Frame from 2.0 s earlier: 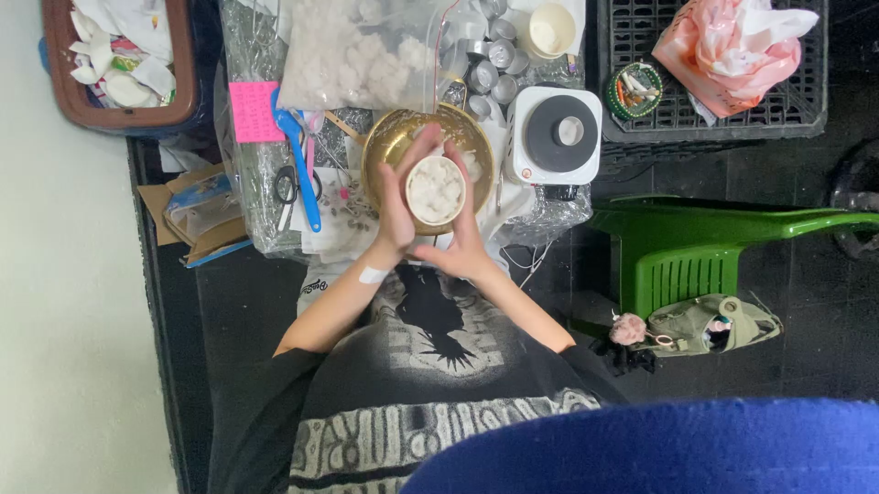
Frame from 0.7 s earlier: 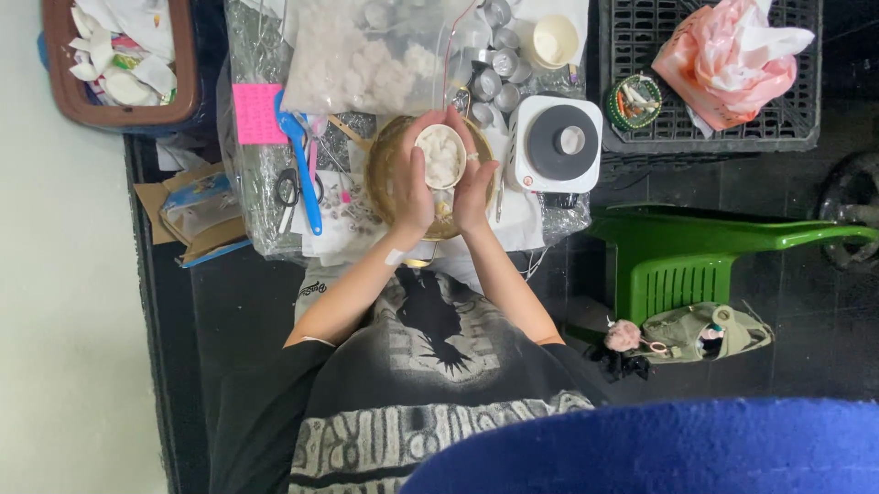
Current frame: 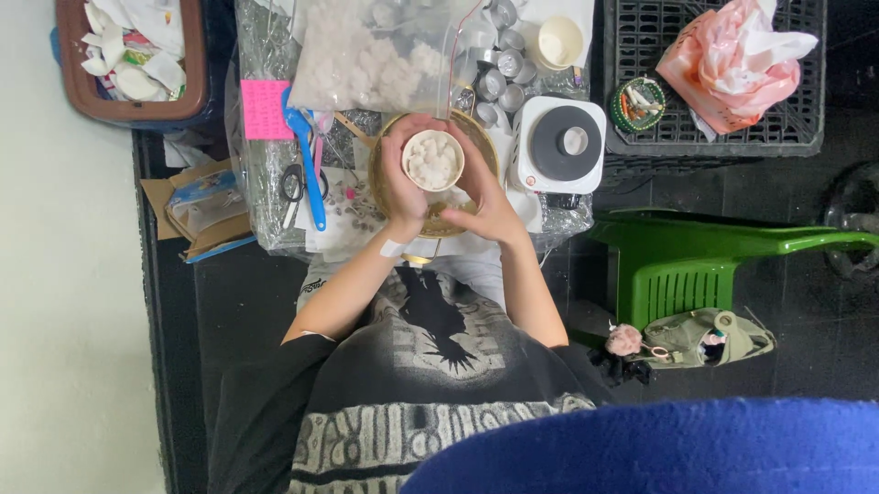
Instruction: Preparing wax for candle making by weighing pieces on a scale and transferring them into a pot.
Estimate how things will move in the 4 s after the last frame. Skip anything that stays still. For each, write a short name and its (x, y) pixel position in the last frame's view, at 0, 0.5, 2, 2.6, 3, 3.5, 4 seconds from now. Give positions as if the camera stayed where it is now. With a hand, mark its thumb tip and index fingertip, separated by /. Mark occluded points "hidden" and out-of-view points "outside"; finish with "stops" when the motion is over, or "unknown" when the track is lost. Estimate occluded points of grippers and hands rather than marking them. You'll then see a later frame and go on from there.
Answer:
white paper cup: (433, 161) (439, 173) (459, 74) (455, 165) (430, 179) (455, 171) (461, 172)
left hand: (381, 137)/(424, 121) (369, 134)/(412, 113) (370, 160)/(395, 152) (415, 188)/(436, 135) (366, 158)/(423, 108) (409, 172)/(445, 118) (430, 190)/(438, 144)
right hand: (441, 215)/(453, 126) (433, 199)/(464, 144) (456, 108)/(469, 40) (444, 208)/(481, 150) (487, 215)/(464, 142) (519, 191)/(501, 119) (507, 181)/(487, 133)

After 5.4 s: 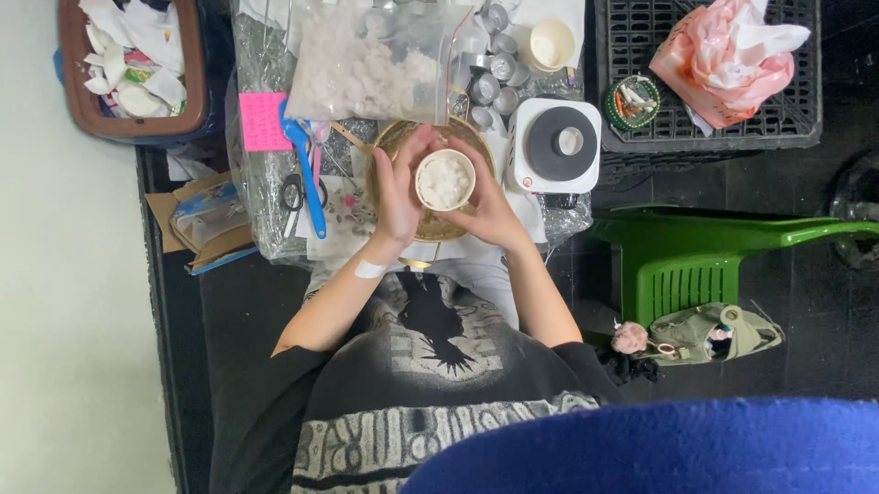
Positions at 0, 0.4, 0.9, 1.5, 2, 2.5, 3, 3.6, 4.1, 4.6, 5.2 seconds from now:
white paper cup: (445, 181) (462, 76) (481, 120) (456, 186) (452, 185) (438, 188) (424, 174) (425, 175) (462, 159) (468, 65) (471, 81)
left hand: (374, 151)/(427, 127) (380, 158)/(423, 143) (447, 183)/(430, 144) (454, 205)/(448, 158) (455, 214)/(446, 161) (458, 218)/(448, 163) (452, 196)/(418, 146) (455, 194)/(412, 154) (469, 214)/(427, 142) (444, 204)/(418, 156) (441, 198)/(417, 155)
right hand: (435, 216)/(453, 140) (464, 102)/(479, 32) (454, 150)/(501, 103) (445, 215)/(461, 157) (457, 209)/(468, 160) (459, 208)/(470, 151) (477, 192)/(480, 146) (485, 196)/(470, 145) (479, 172)/(479, 132) (454, 89)/(478, 37) (456, 104)/(481, 62)

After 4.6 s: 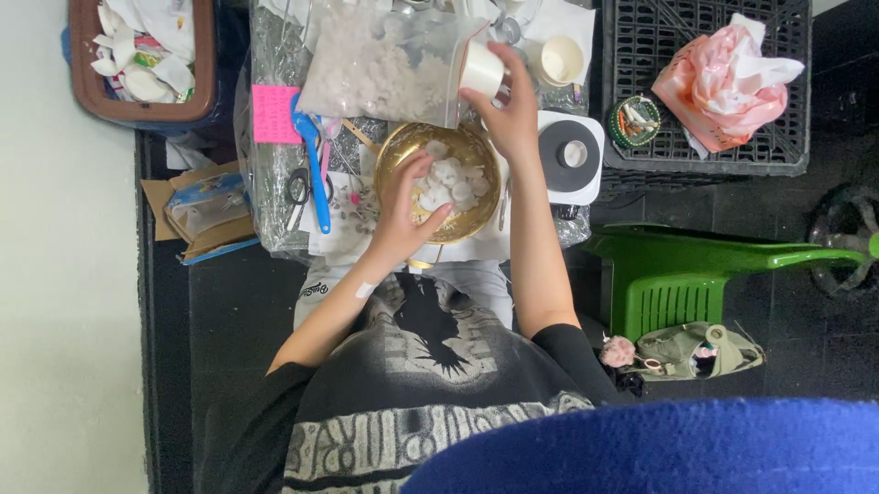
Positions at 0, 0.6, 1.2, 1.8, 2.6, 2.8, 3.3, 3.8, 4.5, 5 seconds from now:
white paper cup: (479, 71) (481, 87) (507, 129) (494, 143) (462, 196) (463, 196) (457, 199) (453, 195) (452, 189) (491, 159)
left hand: (450, 207)/(428, 158) (446, 201)/(426, 157) (447, 196)/(438, 164) (449, 193)/(444, 166) (467, 200)/(475, 181) (472, 208)/(480, 182) (454, 208)/(469, 192) (450, 201)/(466, 178) (453, 197)/(464, 179) (462, 171)/(468, 158)
right hand: (464, 94)/(491, 45) (466, 109)/(492, 70) (521, 157)/(518, 113) (500, 168)/(518, 121) (462, 223)/(477, 173) (466, 222)/(478, 173) (457, 226)/(471, 177) (458, 221)/(467, 173) (456, 216)/(467, 168) (496, 186)/(512, 140)

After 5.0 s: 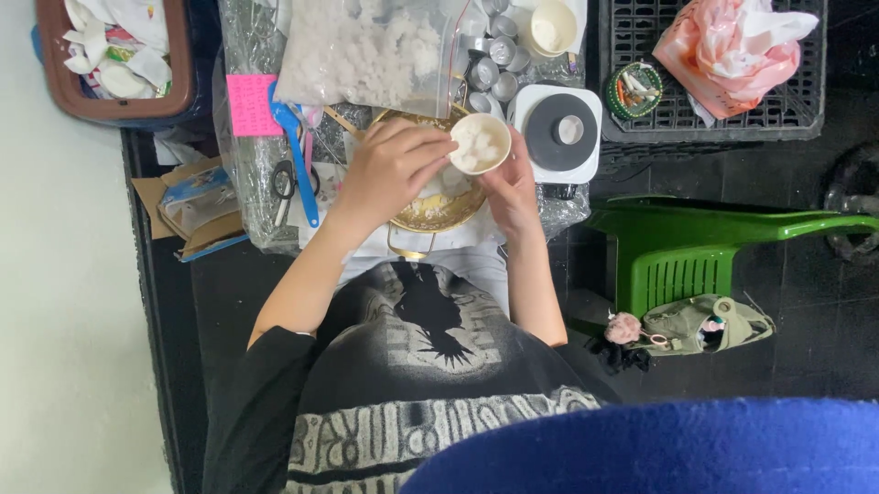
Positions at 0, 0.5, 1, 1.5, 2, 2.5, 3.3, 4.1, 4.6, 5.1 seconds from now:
white paper cup: (479, 144) (467, 149) (492, 54) (443, 43) (432, 36) (472, 50) (469, 139) (264, 176) (377, 156) (437, 176)
thin metal spatula: hidden hidden hidden hidden hidden hidden hidden hidden (412, 159) (453, 163)
left hand: (446, 160)/(451, 146) (464, 164)/(457, 156) (418, 164)/(422, 145) (418, 179)/(418, 159) (414, 188)/(413, 171) (416, 192)/(417, 175) (478, 188)/(452, 101) (306, 182)/(218, 155) (395, 179)/(356, 126) (445, 201)/(432, 143)
right hand: (485, 172)/(501, 123) (471, 179)/(486, 127) (485, 74)/(516, 29) (439, 74)/(450, 14) (428, 66)/outside (497, 53)/(500, 19) (506, 135)/(466, 114) (335, 141)/(342, 136) (457, 175)/(439, 159) (494, 181)/(477, 164)

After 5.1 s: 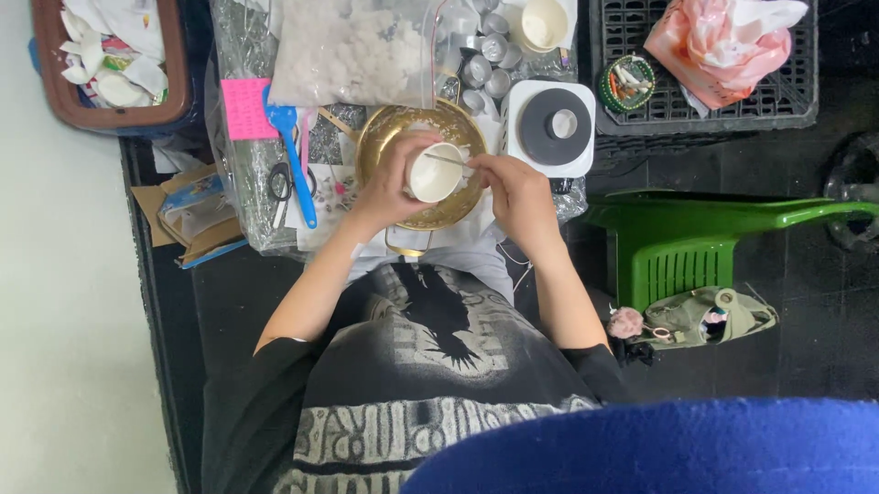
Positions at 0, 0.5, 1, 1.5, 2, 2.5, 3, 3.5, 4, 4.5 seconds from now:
white paper cup: (434, 173) (433, 172) (427, 153) (421, 155) (409, 137) (462, 161) (459, 49) (491, 72) (449, 199) (322, 144)
thin metal spatula: (449, 159) (444, 173) (429, 172) (439, 173) (496, 186) hidden hidden hidden hidden (510, 181)
left hand: (444, 198)/(428, 140) (434, 206)/(434, 143) (443, 176)/(416, 123) (435, 176)/(407, 125) (424, 166)/(391, 109) (471, 197)/(453, 119) (436, 183)/(410, 126) (419, 175)/(401, 138) (457, 227)/(425, 165) (348, 165)/(299, 132)
right hand: (491, 175)/(473, 159) (483, 175)/(468, 168) (467, 205)/(449, 180) (483, 200)/(463, 182) (514, 173)/(501, 157) (464, 198)/(464, 161) (462, 93)/(483, 28) (480, 119)/(515, 58) (458, 220)/(448, 172) (512, 212)/(501, 198)

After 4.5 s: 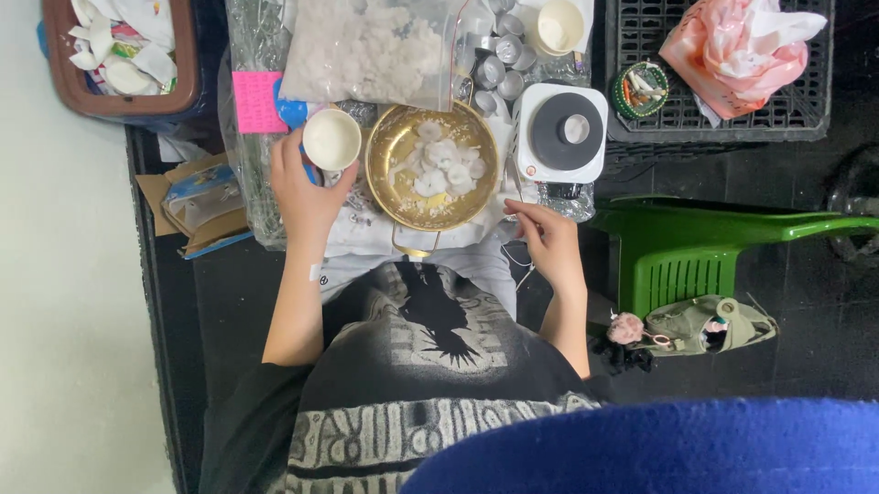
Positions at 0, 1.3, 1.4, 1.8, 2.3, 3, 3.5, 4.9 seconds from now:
white paper cup: (331, 141) (456, 160) (387, 147) (338, 140) stops
thin metal spatula: (518, 184) (514, 180) (505, 179) (498, 185) hidden hidden hidden hidden
white paper cup: hidden hidden hidden hidden hidden hidden outside (466, 183)
left hand: (356, 163)/(308, 129) (447, 179)/(439, 139) (403, 176)/(366, 135) (356, 161)/(308, 122) (355, 173)/(304, 123) (518, 97)/(520, 44) (382, 150)/(389, 109) (462, 208)/(452, 148)
right hand: (519, 216)/(508, 201) (532, 206)/(526, 200) (527, 206)/(521, 200) (503, 205)/(497, 197) (489, 191)/(488, 177) (589, 31)/(506, 9) outside (448, 212)/(467, 149)

